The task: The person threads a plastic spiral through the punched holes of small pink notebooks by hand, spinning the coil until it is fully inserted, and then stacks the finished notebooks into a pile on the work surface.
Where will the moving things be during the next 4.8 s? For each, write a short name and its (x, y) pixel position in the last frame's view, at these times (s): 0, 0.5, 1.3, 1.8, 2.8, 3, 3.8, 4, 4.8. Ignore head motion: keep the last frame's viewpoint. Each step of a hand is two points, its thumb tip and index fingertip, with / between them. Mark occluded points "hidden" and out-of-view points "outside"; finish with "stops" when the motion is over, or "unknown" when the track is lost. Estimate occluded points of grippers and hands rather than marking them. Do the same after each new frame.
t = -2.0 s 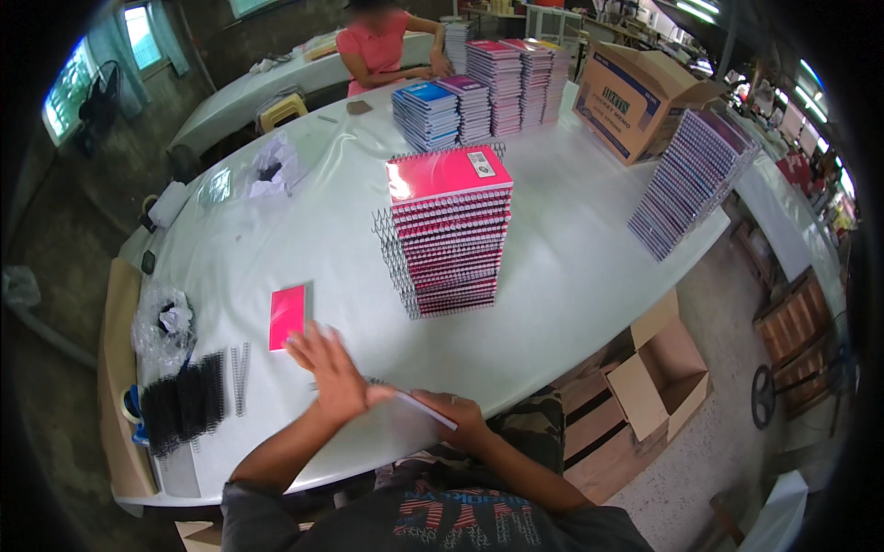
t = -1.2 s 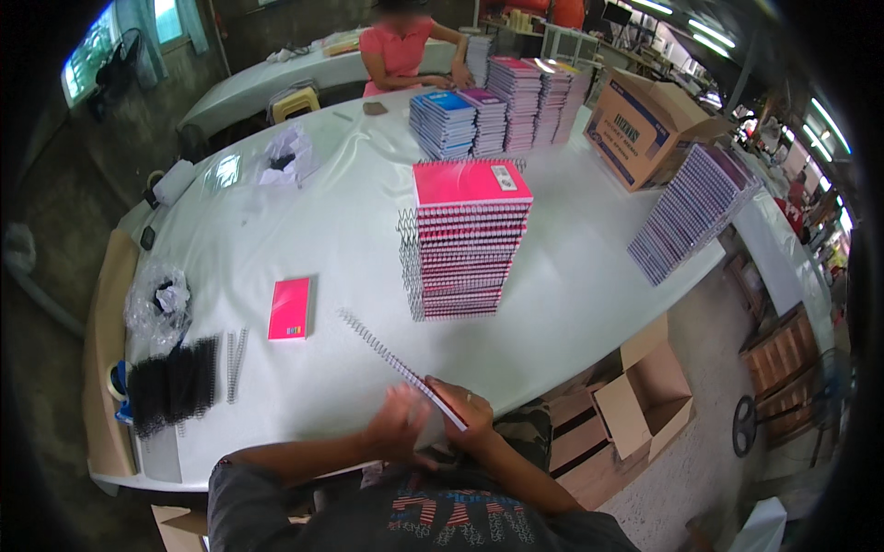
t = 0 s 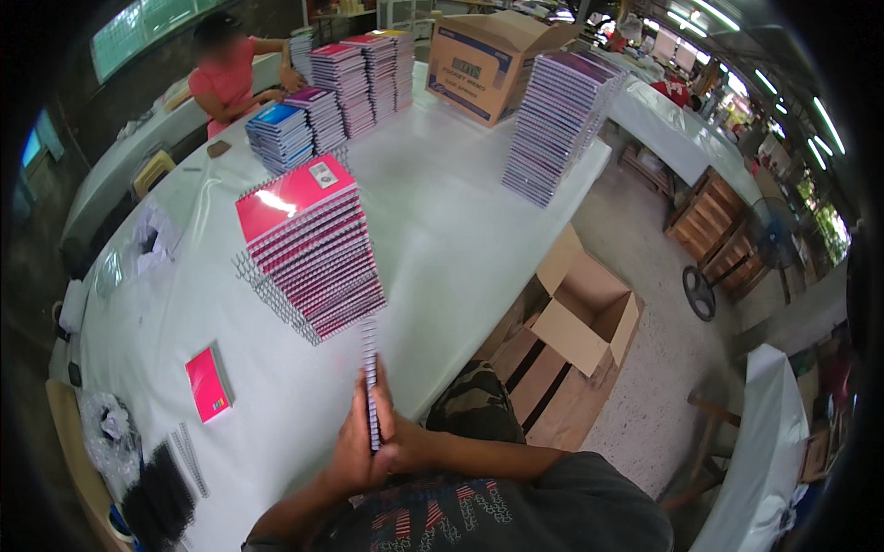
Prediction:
small pink notebook: (373, 407) (401, 388) (401, 388) (403, 394) (392, 400) (403, 392) (300, 160) (298, 182) (306, 183)
black plastic spiral coil: (372, 382) (396, 358) (403, 354) (415, 374) (400, 373) (406, 364) (313, 178) (313, 199) (316, 202)
left hand: (389, 444)/(344, 382) (352, 367)/(359, 365) (351, 366)/(357, 360) (350, 365)/(359, 363) (358, 392)/(355, 385) (358, 393)/(358, 381) (247, 192)/(242, 199) (238, 211)/(235, 222) (219, 225)/(231, 239)
right hand: (360, 453)/(351, 386) (379, 369)/(378, 360) (372, 363)/(373, 356) (372, 364)/(371, 359) (369, 392)/(362, 379) (378, 382)/(371, 365) (340, 155)/(354, 136) (340, 171)/(355, 150) (354, 182)/(351, 167)

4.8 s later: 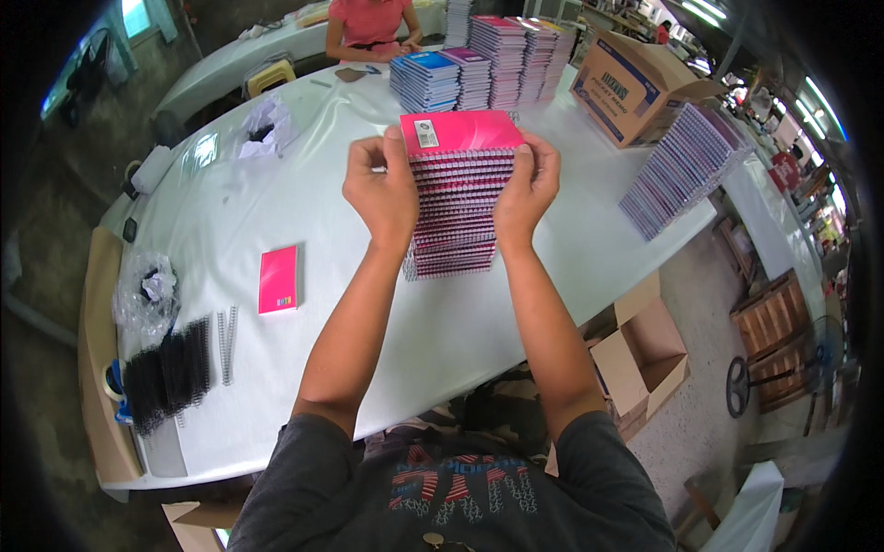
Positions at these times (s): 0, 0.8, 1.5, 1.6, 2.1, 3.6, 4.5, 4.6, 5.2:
small pink notebook: (278, 279) (364, 336) (457, 356) (423, 346) (427, 346) (423, 345) (423, 359) (428, 381) (429, 384)
black plastic spiral coil: (231, 345) (231, 345) (231, 345) (231, 345) (231, 345) (371, 330) (353, 315) (371, 350) (368, 344)
left hand: (388, 131)/(390, 149) (356, 328)/(353, 298) (416, 362)/(419, 355) (391, 351)/(394, 341) (297, 324)/(291, 306) (375, 340)/(377, 317) (414, 409)/(399, 346) (403, 384)/(352, 322) (434, 402)/(397, 337)
right hand: (525, 149)/(525, 135) (423, 421)/(410, 425) (455, 361)/(455, 343) (458, 343)/(459, 322) (432, 351)/(421, 336) (434, 347)/(423, 332) (436, 367)/(422, 347) (432, 378)/(414, 357) (431, 385)/(420, 359)

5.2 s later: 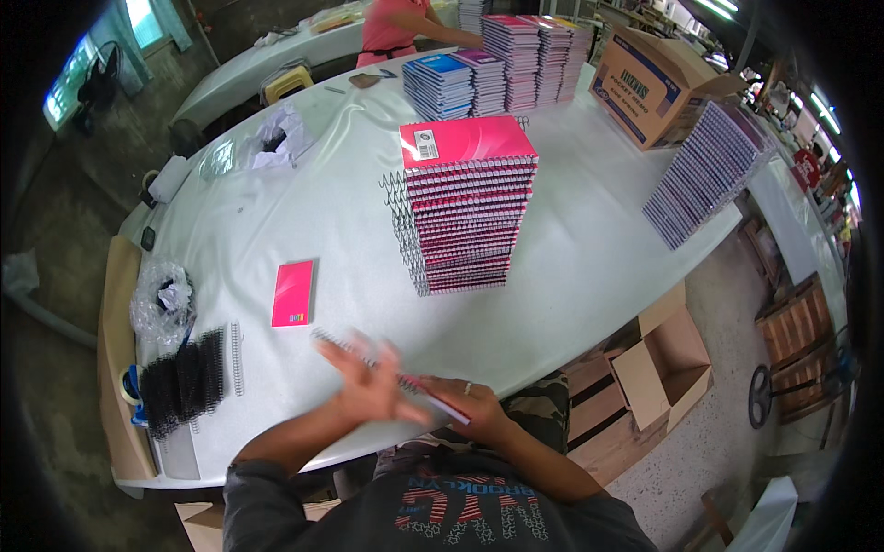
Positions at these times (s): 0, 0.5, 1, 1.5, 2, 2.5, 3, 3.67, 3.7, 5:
small pink notebook: (438, 402) (443, 384) (405, 385) (486, 357) (451, 388) (476, 377) (471, 379) (474, 355) (482, 353) (460, 131)
black plastic spiral coil: (373, 364) (395, 345) (400, 369) (512, 344) (466, 357) (466, 340) (465, 351) (484, 346) (500, 341) (454, 114)
left hand: (441, 422)/(399, 360) (441, 426)/(413, 363) (437, 416)/(383, 345) (444, 384)/(445, 345) (440, 341)/(442, 337) (454, 342)/(461, 336) (454, 353)/(464, 345) (451, 367)/(465, 331) (452, 368)/(467, 330) (409, 136)/(402, 147)
right hand: (437, 405)/(425, 380) (437, 391)/(431, 360) (420, 396)/(409, 364) (435, 397)/(454, 333) (455, 369)/(459, 356) (473, 347)/(479, 342) (469, 361)/(482, 351) (483, 355)/(498, 335) (499, 341)/(518, 316) (508, 147)/(520, 134)

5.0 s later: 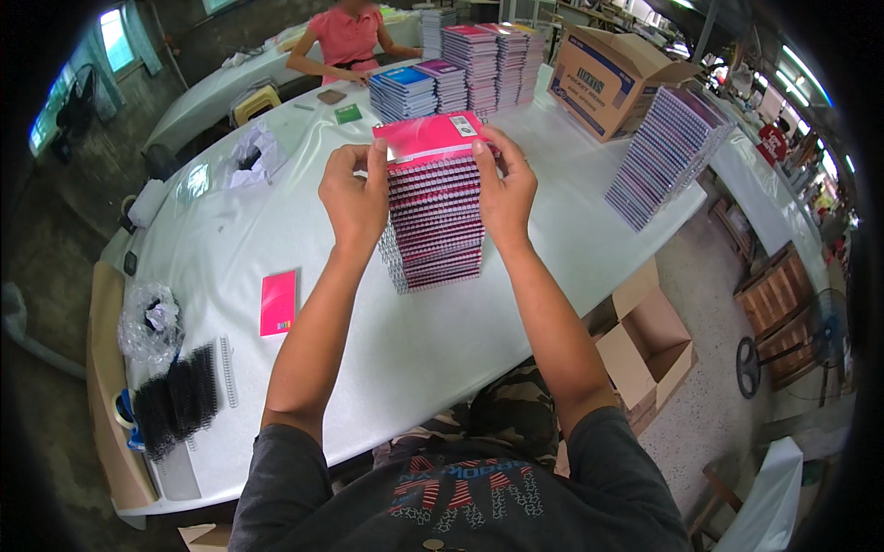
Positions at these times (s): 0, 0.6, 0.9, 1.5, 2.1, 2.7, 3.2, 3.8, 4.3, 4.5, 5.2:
small pink notebook: (430, 135) (433, 138) (434, 138) (433, 139) (465, 132) stops
small pink notebook: (278, 302) (278, 302) (278, 302) (278, 302) (278, 302) (450, 402) (416, 356) (422, 353) stops
black plastic spiral coil: (228, 371) (228, 371) (228, 371) (228, 371) (228, 371) (228, 371) (228, 371) (228, 371) (340, 353) (361, 347) (359, 339)
left hand: (385, 142)/(378, 153) (392, 143)/(381, 157) (388, 144)/(379, 153) (391, 152)/(376, 150) (263, 292)/(259, 272) (419, 432)/(434, 395) (376, 363)/(380, 356) (297, 346)/(290, 330) (332, 352)/(336, 359) (366, 346)/(364, 362) (370, 350)/(374, 330)
right hand: (474, 146)/(485, 133) (477, 153)/(492, 145) (474, 151)/(500, 130) (486, 149)/(487, 144) (519, 298)/(515, 292) (447, 407)/(438, 407) (452, 362)/(449, 347) (434, 356)/(424, 343) (437, 348)/(428, 336) (436, 348)/(427, 336) (433, 357)/(419, 341)

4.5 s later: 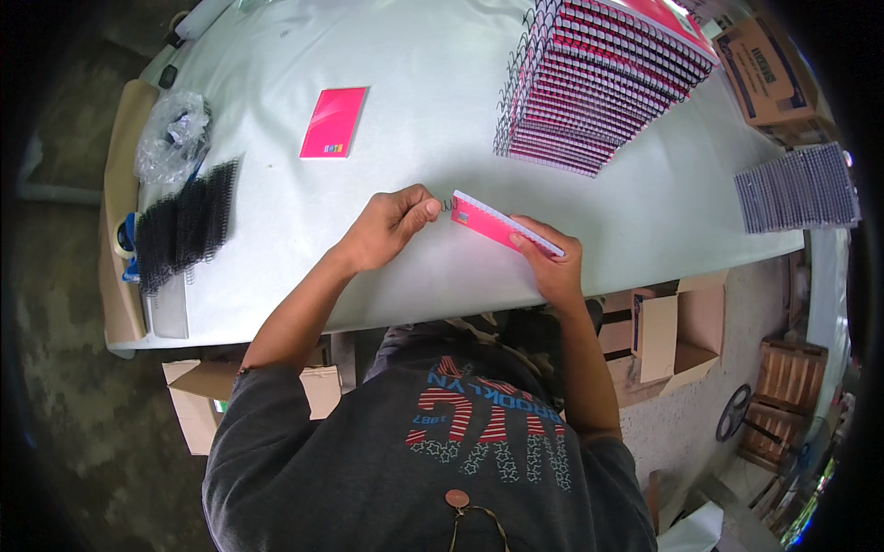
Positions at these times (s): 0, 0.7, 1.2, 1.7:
small pink notebook: (503, 228) (504, 232) (498, 252) (490, 279)
black plastic spiral coil: (434, 206) (434, 194) (416, 168) (430, 222)
left hand: (437, 204)/(425, 221) (439, 209)/(453, 186) (441, 226)/(457, 195) (466, 279)/(428, 180)
right hand: (517, 236)/(512, 218) (510, 247)/(501, 220) (502, 258)/(489, 230) (488, 279)/(479, 250)

